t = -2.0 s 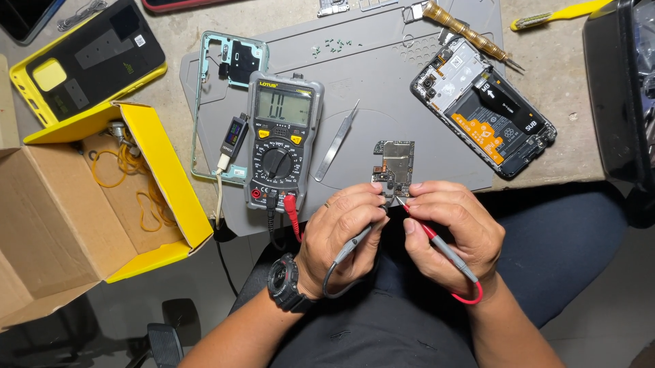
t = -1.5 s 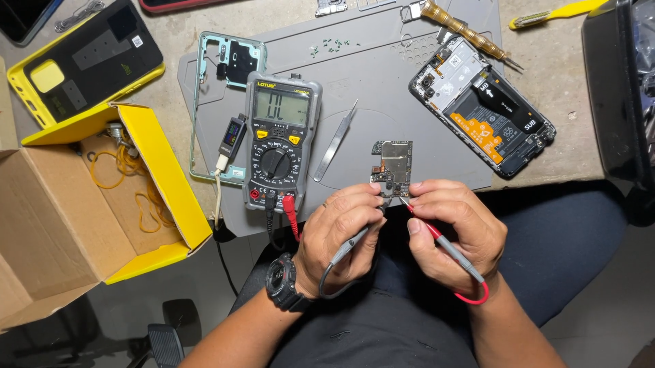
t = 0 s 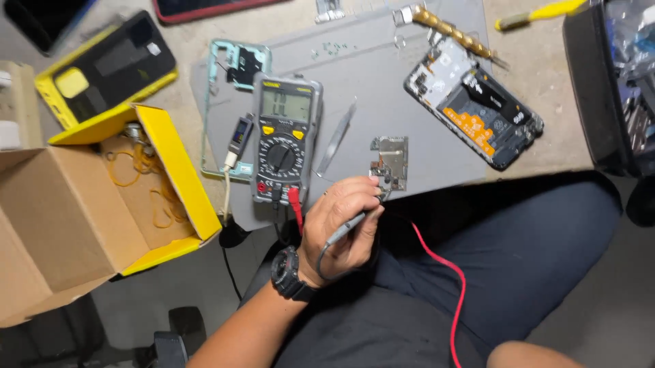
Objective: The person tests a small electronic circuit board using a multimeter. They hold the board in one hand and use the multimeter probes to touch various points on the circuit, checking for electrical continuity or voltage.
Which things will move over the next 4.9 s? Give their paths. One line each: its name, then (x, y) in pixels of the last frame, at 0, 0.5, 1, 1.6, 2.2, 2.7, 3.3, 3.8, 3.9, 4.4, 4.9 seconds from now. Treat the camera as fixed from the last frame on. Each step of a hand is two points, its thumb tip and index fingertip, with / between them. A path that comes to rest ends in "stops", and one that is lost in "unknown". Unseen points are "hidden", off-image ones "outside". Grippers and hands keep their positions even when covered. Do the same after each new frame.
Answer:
left hand: (381, 210)/(377, 204) (385, 209)/(381, 202) (377, 209)/(374, 204) (375, 210)/(373, 203) (374, 211)/(371, 205) (370, 213)/(369, 208) (369, 214)/(369, 209) (369, 216)/(369, 210) (369, 216)/(368, 210) (371, 215)/(370, 209) (375, 215)/(372, 208)

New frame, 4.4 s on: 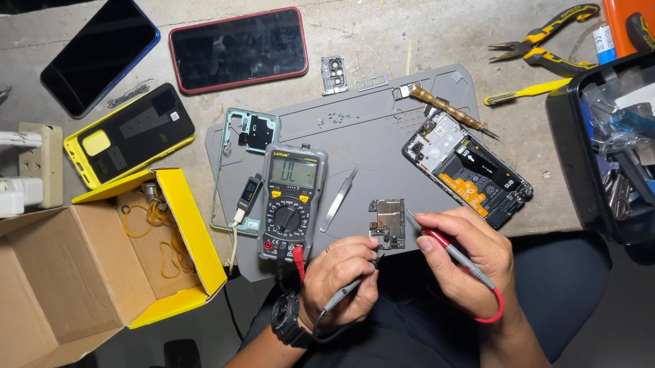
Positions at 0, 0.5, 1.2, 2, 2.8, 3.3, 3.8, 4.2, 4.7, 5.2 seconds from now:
small phone circuit board: (388, 223) (388, 223) (388, 223) (388, 223) (388, 223) (393, 229) (390, 232) (391, 240) (435, 247) (439, 239)
red multimeter probe: (452, 250) (451, 252) (457, 255) (456, 250) (462, 255) (432, 254) (425, 257) (428, 252) (500, 292) (505, 274)
black and grey multimeter probe: (345, 290) (346, 289) (348, 291) (349, 290) (343, 289) (336, 285) (337, 293) (333, 316) hidden hidden
left hand: (373, 273)/(373, 267) (377, 274)/(374, 266) (379, 275)/(376, 267) (380, 274)/(377, 266) (376, 277)/(373, 270) (369, 281)/(368, 279) (366, 287)/(367, 289) (366, 308)/(368, 310) (365, 314)/(364, 314) (443, 327)/(424, 263)
right hand: (421, 236)/(419, 218) (421, 237)/(417, 220) (425, 240)/(420, 224) (423, 235)/(419, 217) (426, 242)/(423, 220) (385, 278)/(403, 209) (384, 269)/(394, 214) (386, 278)/(402, 217) (483, 294)/(433, 228) (496, 258)/(458, 232)

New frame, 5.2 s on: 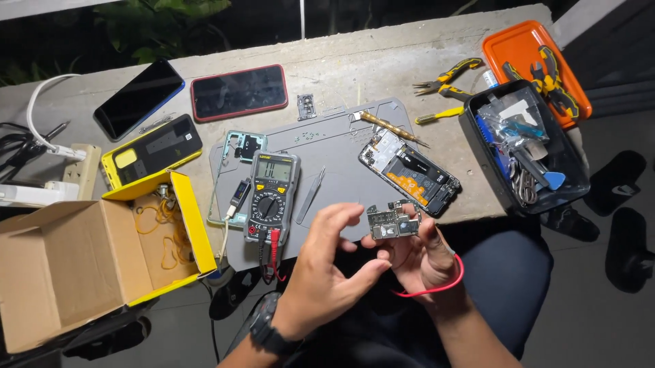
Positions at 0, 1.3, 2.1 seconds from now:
small phone circuit board: (393, 221) (373, 209) (379, 209)
red multimeter probe: (440, 237) (422, 234) (427, 237)
left hand: (383, 263)/(364, 209) (369, 220)/(360, 184) (374, 222)/(367, 193)
right hand: (431, 224)/(404, 209) (397, 215)/(398, 204) (400, 214)/(400, 208)

